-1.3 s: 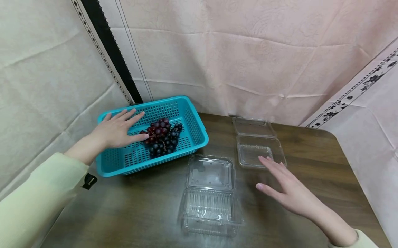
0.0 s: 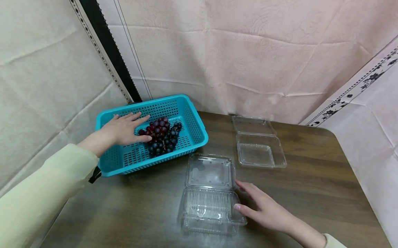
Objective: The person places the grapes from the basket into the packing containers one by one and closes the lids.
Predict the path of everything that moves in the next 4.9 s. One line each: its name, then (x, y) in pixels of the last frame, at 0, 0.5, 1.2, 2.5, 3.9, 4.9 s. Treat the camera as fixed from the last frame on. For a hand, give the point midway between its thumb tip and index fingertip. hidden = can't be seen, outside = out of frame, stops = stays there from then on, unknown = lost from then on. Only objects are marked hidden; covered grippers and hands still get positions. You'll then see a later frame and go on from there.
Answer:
clear plastic clamshell container: (211, 194) (211, 199) (210, 202) (212, 198) stops
right hand: (234, 193) (235, 202) (236, 217) (237, 213) stops

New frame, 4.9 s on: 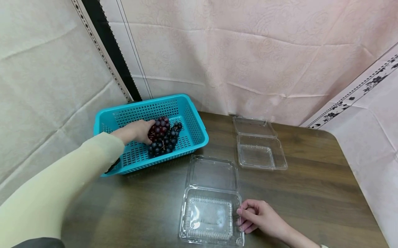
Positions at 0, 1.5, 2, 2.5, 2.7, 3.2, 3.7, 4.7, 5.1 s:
bunch of red grapes: (157, 128) (144, 122) (150, 114) (164, 114) (172, 119) (191, 137) (206, 159) (207, 194) (207, 203)
left hand: (153, 131) (142, 123) (148, 116) (162, 116) (168, 121) (187, 141) (201, 163) (199, 195) (200, 205)

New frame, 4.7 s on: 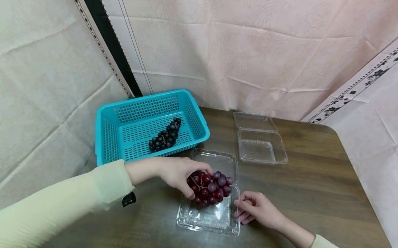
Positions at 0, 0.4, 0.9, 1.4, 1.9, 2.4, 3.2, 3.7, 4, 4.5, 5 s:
bunch of red grapes: (209, 187) (209, 196) (213, 201) (217, 203) (214, 205) (214, 203) (215, 206) stops
left hand: (201, 189) (202, 198) (204, 201) (207, 203) (206, 204) (204, 202) (199, 184) (187, 171) (183, 169) (187, 167) (189, 166)

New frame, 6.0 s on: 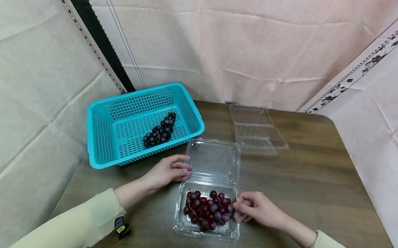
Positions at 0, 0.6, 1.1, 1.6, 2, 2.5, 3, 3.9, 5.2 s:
left hand: (187, 165) (185, 168) (186, 160) (184, 147) (184, 147) (185, 152) (186, 160) (186, 179) (186, 178)
right hand: (234, 209) (233, 211) (233, 204) (233, 196) (232, 192) (231, 191) (231, 187) (234, 184) (230, 212)

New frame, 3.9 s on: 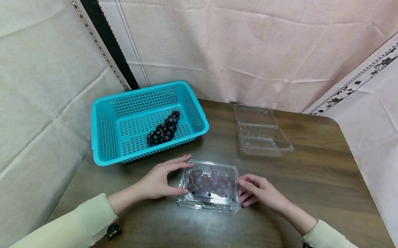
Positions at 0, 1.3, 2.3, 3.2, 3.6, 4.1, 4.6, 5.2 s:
left hand: (189, 178) (189, 178) (177, 203) (181, 198) (181, 197) (180, 197) (175, 186) (179, 156)
right hand: (237, 184) (233, 213) (232, 212) (231, 209) (232, 208) (233, 207) (244, 191) (258, 168)

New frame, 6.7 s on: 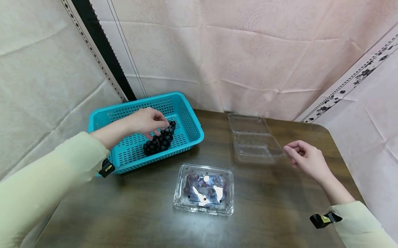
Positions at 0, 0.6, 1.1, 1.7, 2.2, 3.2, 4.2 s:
right hand: (285, 149) (279, 153) (274, 159) (274, 163) stops

